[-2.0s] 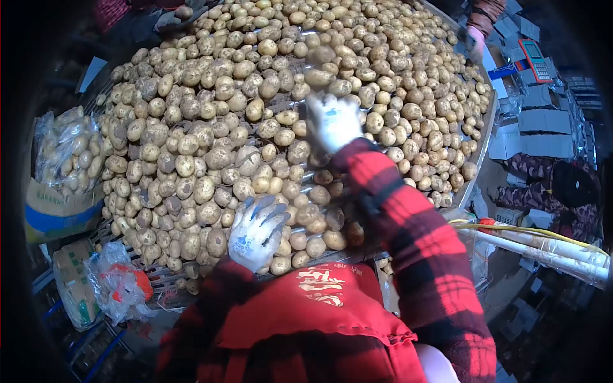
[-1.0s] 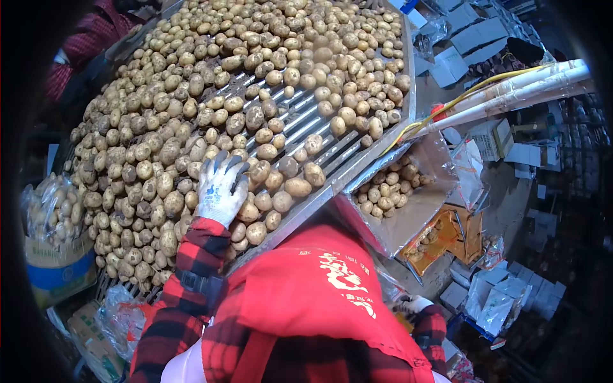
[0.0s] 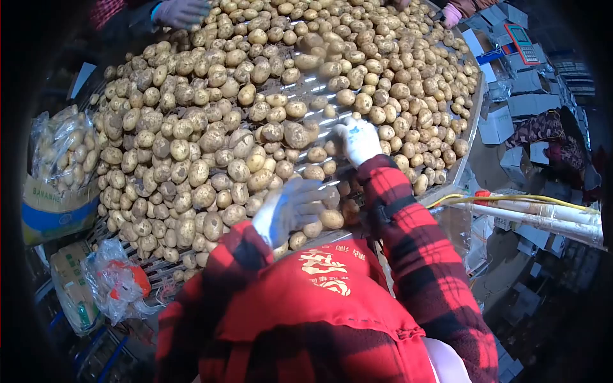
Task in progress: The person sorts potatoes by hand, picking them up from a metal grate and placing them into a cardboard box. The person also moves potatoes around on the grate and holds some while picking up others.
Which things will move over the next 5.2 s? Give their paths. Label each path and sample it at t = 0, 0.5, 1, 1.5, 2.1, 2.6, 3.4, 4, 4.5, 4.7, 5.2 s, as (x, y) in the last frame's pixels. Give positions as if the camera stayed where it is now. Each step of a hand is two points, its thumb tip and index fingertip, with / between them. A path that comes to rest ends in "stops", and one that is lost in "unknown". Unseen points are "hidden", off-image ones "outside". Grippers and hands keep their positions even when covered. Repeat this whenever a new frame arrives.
handful of small potatoes: hidden (290, 205) (279, 209) (267, 227) (276, 214) (277, 215) (263, 208) (270, 225) (350, 256) (364, 265) (416, 238)
large pale potato: (241, 144) (241, 144) (241, 144) (241, 144) (241, 144) (241, 144) (241, 144) (341, 153) (420, 294) (429, 306) hidden
left hand: (297, 178)/(320, 185) (295, 181)/(308, 170) (275, 186)/(294, 173) (251, 208)/(283, 208) (263, 196)/(285, 194) (263, 199)/(281, 190) (240, 189)/(265, 184) (249, 205)/(278, 195) (349, 228)/(372, 241) (368, 243)/(381, 257) (410, 250)/(416, 232)
right hand: (344, 138)/(336, 130) (337, 131)/(332, 120) (304, 160)/(297, 151) (320, 102)/(311, 83) (294, 138)/(290, 126) (261, 135)/(251, 124) (254, 161)/(245, 133) (356, 153)/(331, 132) (434, 298)/(427, 283) (433, 312)/(433, 304) (420, 233)/(412, 227)

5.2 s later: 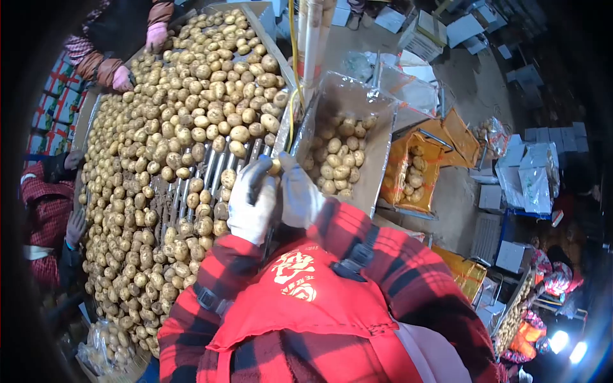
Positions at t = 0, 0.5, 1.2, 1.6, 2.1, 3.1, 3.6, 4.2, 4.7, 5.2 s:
handful of small potatoes: (275, 167) (295, 149) hidden hidden hidden hidden hidden hidden hidden hidden
left hand: (268, 182)/(265, 165) (243, 179)/(238, 156) (170, 245)/(159, 236) (160, 295)/(146, 286) (157, 289)/(144, 283) (178, 325)/(169, 323) (181, 310)/(175, 311) (216, 164)/(205, 145) (217, 260)/(203, 243) (201, 229)/(181, 223)
right hand: (282, 158)/(265, 164) (317, 127)/(304, 139) (262, 166)/(242, 150) (180, 177)/(166, 183) (140, 114)/(127, 116) (220, 200)/(213, 187) (200, 202)/(199, 196) (305, 163)/(294, 151) (399, 84)/(403, 78) (222, 230)/(202, 223)

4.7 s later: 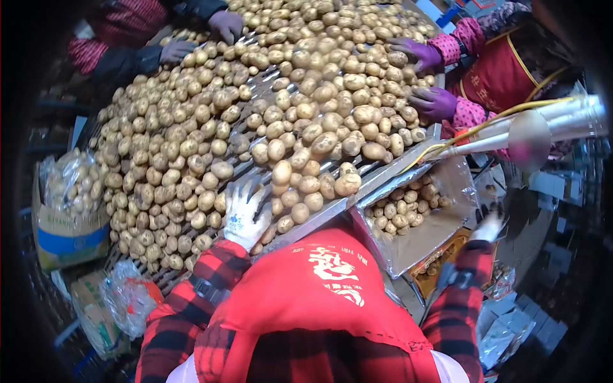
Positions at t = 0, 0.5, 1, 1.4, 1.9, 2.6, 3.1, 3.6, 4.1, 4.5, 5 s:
oval yellow potato: hidden hidden hidden hidden hidden (224, 228) (226, 209) hidden hidden hidden hidden
left hand: (268, 210)/(269, 186) (273, 171)/(258, 149) (233, 166)/(227, 145) (256, 153)/(258, 139) (257, 180)/(279, 174) (207, 215)/(217, 208) (244, 211)/(238, 187) (238, 188)/(237, 169) (243, 190)/(227, 159) (243, 189)/(229, 159) (241, 181)/(236, 157)
right hand: (493, 203)/(498, 201) (293, 190)/(280, 168) (294, 62)/(296, 45) (378, 176)/(382, 158) (299, 161)/(299, 146) (315, 66)/(306, 50) (281, 206)/(279, 179) (404, 192)/(416, 172) (259, 135)/(241, 126) (280, 59)/(257, 48) (308, 47)/(299, 26)

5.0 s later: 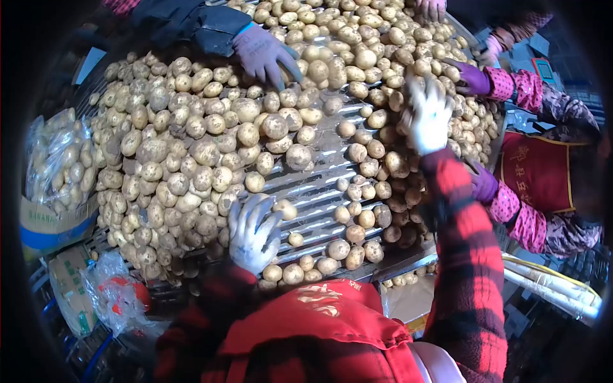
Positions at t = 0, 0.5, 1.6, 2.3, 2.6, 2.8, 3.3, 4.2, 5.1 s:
handful of small potatoes: hidden hidden hidden (267, 207) (257, 199) (270, 197) (240, 225) (253, 252) (267, 261)
left hand: (279, 235)/(281, 210) (320, 161)/(319, 134) (257, 223)/(270, 210) (258, 194)/(277, 186) (243, 185)/(265, 173) (258, 187)/(273, 176) (229, 201)/(229, 217) (242, 238)/(253, 232) (249, 240)/(272, 238)
right hand: (404, 105)/(409, 77) (370, 152)/(372, 131) (295, 133)/(296, 128) (323, 80)/(323, 72) (284, 151)/(287, 134) (325, 148)/(333, 120) (363, 108)/(368, 106) (278, 253)/(272, 240) (323, 189)/(323, 167)

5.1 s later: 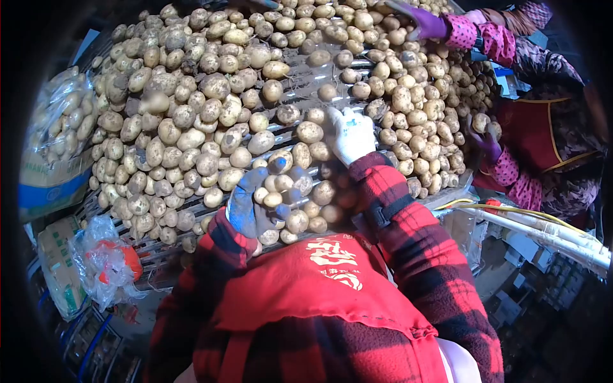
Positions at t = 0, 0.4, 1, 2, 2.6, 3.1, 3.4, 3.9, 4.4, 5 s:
handful of small potatoes: (274, 191) (276, 179) (275, 201) (305, 241) (384, 281) (419, 277) (437, 274) (460, 269) hidden hidden
round yellow potato: hidden hidden hidden (402, 220) (374, 334) hidden hidden hidden hidden hidden
left hand: (257, 167)/(281, 165) (259, 158)/(281, 153) (250, 169)/(278, 166) (292, 212)/(326, 214) (397, 261)/(405, 272) (416, 231)/(421, 215) (409, 233)/(433, 216) (389, 237)/(413, 223) (358, 239)/(376, 219) (340, 129)/(345, 82)
right hand: (330, 132)/(330, 110) (311, 152)/(312, 132) (322, 146)/(321, 118) (401, 227)/(391, 194) (385, 332)/(376, 325) (428, 228)/(414, 219) (417, 220)/(410, 188) (472, 272)/(469, 268) (431, 237)/(447, 227) (373, 142)/(411, 114)

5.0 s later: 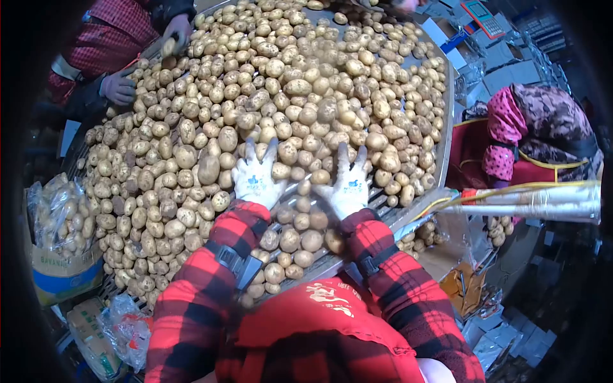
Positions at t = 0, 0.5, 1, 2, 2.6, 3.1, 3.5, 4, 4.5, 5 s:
large oblong dirt-spotted potato: hidden (284, 148) (284, 148) (302, 150) (361, 259) (437, 252) hidden hidden hidden hidden
left hand: (284, 182)/(272, 138) (316, 75)/(311, 46) (197, 106)/(186, 95) (244, 155)/(241, 123) (357, 248)/(358, 218) (329, 269)/(337, 249) (228, 264)/(214, 243) (196, 263)/(179, 248) (177, 198)/(157, 194) (304, 200)/(297, 164)
right hand: (317, 184)/(343, 143) (308, 90)/(344, 62) (279, 96)/(272, 74) (317, 133)/(301, 125) (381, 243)/(361, 222) (446, 253)/(446, 241) (267, 193)/(256, 172) (262, 65)/(250, 55) (166, 189)/(170, 172) (310, 153)/(311, 133)

